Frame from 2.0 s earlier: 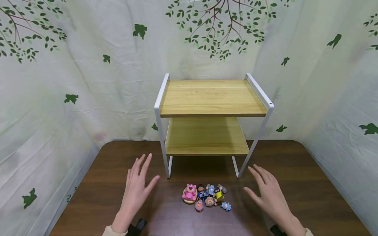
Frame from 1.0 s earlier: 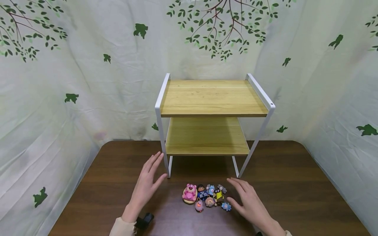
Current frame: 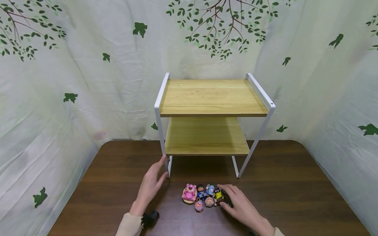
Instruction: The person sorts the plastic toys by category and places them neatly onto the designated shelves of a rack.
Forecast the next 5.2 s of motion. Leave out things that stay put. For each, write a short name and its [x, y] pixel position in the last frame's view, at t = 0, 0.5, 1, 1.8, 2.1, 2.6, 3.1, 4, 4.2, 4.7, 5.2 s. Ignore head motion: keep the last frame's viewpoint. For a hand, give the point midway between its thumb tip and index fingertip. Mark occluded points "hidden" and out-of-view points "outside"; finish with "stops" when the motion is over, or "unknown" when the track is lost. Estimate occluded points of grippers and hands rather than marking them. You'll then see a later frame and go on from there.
yellow minion figure: [219, 195] [219, 195] [219, 195] [219, 192] [218, 190] [217, 184] [213, 178] [204, 165] [201, 164] [196, 160] [192, 157]
right hand: [213, 194] [211, 195] [211, 195] [212, 193] [211, 191] [210, 184] [206, 178] [197, 166] [194, 165] [190, 160] [185, 158]

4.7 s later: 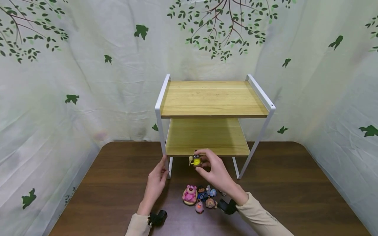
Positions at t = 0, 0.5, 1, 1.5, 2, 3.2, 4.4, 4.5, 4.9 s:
yellow minion figure: [197, 161] [193, 158] [189, 153] [184, 148] [180, 145] [176, 142] stops
right hand: [190, 161] [185, 159] [182, 153] [178, 148] [173, 144] [170, 143] [171, 143] [172, 144] [177, 144]

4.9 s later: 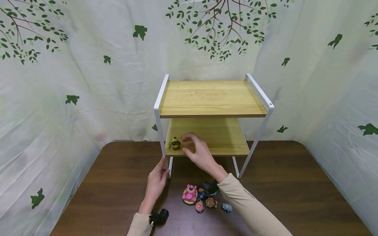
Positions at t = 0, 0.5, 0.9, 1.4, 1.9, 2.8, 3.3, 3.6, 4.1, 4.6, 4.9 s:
right hand: [177, 144] [186, 148] [192, 152] [196, 158] [199, 166] [202, 182] [203, 189] [203, 192] [202, 199] [203, 204] [205, 203]

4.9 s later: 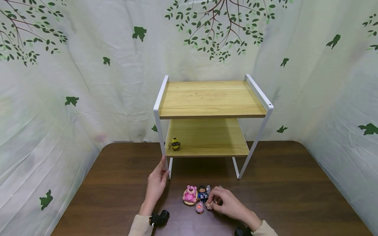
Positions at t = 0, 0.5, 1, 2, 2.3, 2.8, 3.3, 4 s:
small peach round-headed figure: [210, 205] [211, 201] [210, 194] [206, 183] [204, 178] [200, 171] [198, 163] [193, 155]
right hand: [205, 203] [203, 199] [203, 191] [198, 182] [197, 177] [194, 170] [192, 162] [188, 154]

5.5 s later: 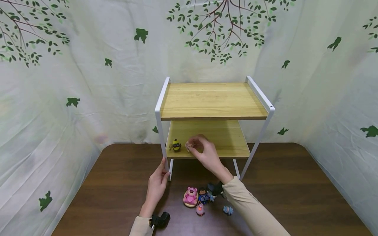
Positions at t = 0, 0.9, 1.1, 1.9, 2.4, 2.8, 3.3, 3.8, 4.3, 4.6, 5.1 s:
right hand: [183, 145] [183, 147] [183, 147] [190, 147] [195, 153] [197, 161] [198, 174] [198, 184] [196, 192] [196, 197] [197, 200]

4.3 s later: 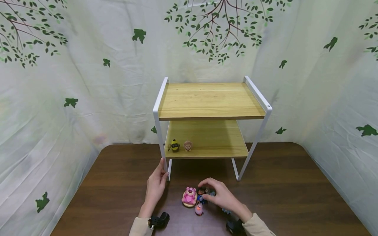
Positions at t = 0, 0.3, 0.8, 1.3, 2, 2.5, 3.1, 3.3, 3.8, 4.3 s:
black-haired figure in blue uniform: [201, 195] [201, 195] [201, 196] [201, 197] [201, 195] [203, 193] [204, 189] [205, 187] [206, 183] [207, 179]
right hand: [194, 190] [194, 195] [194, 198] [193, 199] [194, 196] [195, 192] [196, 187] [196, 186] [198, 182] [199, 178]

